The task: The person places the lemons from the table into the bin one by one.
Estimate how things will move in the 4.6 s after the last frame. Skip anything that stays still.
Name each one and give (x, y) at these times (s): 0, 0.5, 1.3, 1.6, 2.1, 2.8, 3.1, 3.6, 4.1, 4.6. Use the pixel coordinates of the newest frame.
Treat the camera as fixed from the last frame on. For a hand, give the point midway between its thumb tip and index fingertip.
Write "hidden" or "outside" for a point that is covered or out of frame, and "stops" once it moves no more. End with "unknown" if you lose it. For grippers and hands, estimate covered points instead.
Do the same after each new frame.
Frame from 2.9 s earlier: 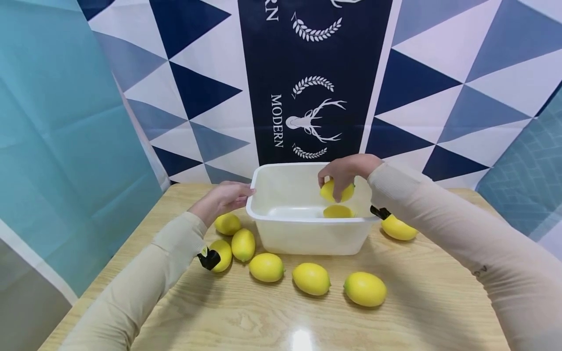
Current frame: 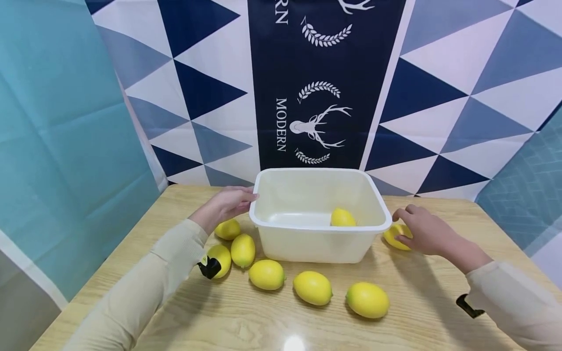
yellow lemon: (400, 236) (399, 235) (399, 231) (398, 230) (397, 226) (396, 228) (397, 232) (404, 237) (408, 239) (413, 228)
right hand: (404, 231) (405, 236) (404, 234) (402, 232) (402, 228) (399, 229) (401, 232) (408, 241) (416, 243) (420, 232)

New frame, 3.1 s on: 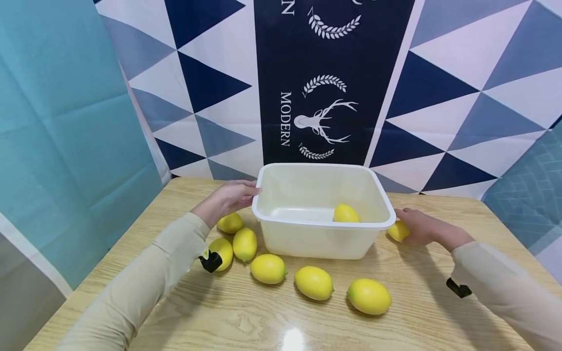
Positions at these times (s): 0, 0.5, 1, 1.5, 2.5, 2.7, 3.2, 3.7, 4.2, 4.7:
yellow lemon: (400, 230) (407, 235) (411, 237) (417, 226) (417, 209) (416, 207) (413, 195) (406, 191) (394, 188) (373, 182)
right hand: (404, 230) (411, 239) (419, 242) (424, 230) (421, 217) (420, 214) (417, 204) (412, 199) (397, 195) (380, 190)

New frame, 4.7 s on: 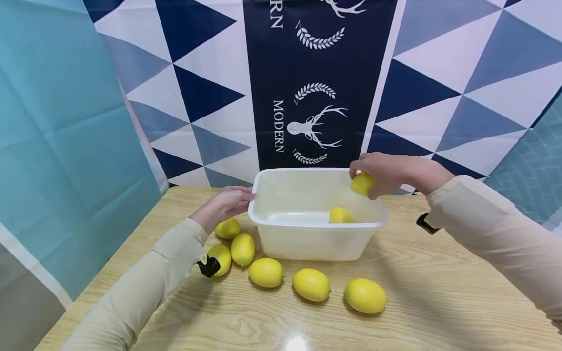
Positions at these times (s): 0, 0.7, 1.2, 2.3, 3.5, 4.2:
yellow lemon: (364, 183) (349, 186) (346, 204) hidden hidden hidden
right hand: (371, 191) (351, 191) (344, 197) (355, 221) (367, 298) (361, 293)

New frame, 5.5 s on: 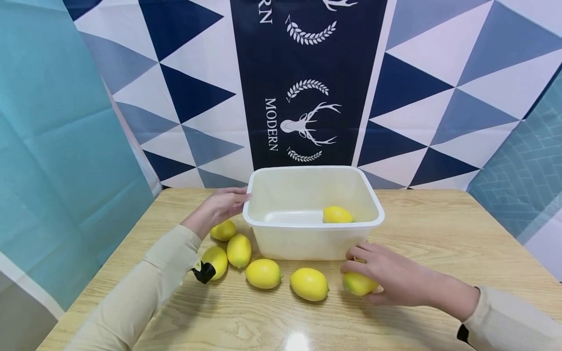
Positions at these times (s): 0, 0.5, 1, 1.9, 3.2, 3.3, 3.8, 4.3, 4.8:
yellow lemon: (361, 280) (361, 276) (362, 271) (358, 252) (350, 217) (350, 215) (346, 202) (342, 198) (339, 195)
right hand: (360, 286) (359, 283) (363, 279) (358, 260) (349, 218) (348, 216) (346, 202) (340, 196) (337, 193)

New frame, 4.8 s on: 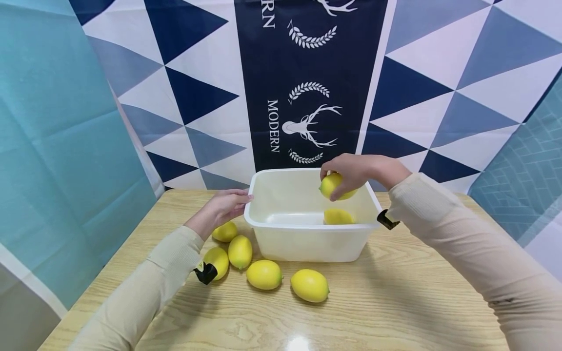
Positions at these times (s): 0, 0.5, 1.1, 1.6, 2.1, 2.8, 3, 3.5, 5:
yellow lemon: (338, 187) (342, 188) (307, 211) stops
right hand: (337, 192) (339, 194) (343, 193) (343, 204) (335, 218) (324, 262) (322, 272) (318, 287) (307, 290)

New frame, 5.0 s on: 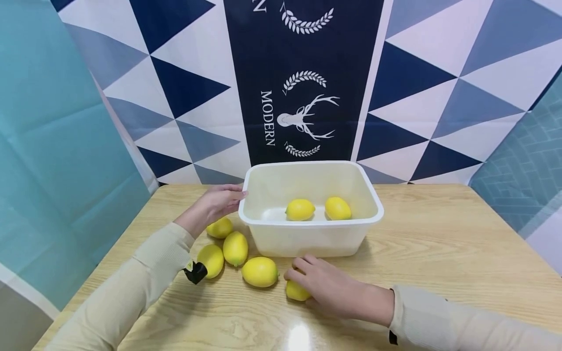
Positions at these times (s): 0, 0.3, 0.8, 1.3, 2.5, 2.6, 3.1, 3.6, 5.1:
yellow lemon: (301, 288) (301, 291) (303, 298) (314, 301) (312, 284) (309, 283) (301, 276) (300, 247) (312, 175)
right hand: (304, 288) (303, 295) (308, 304) (321, 306) (315, 291) (313, 288) (306, 280) (305, 254) (315, 181)

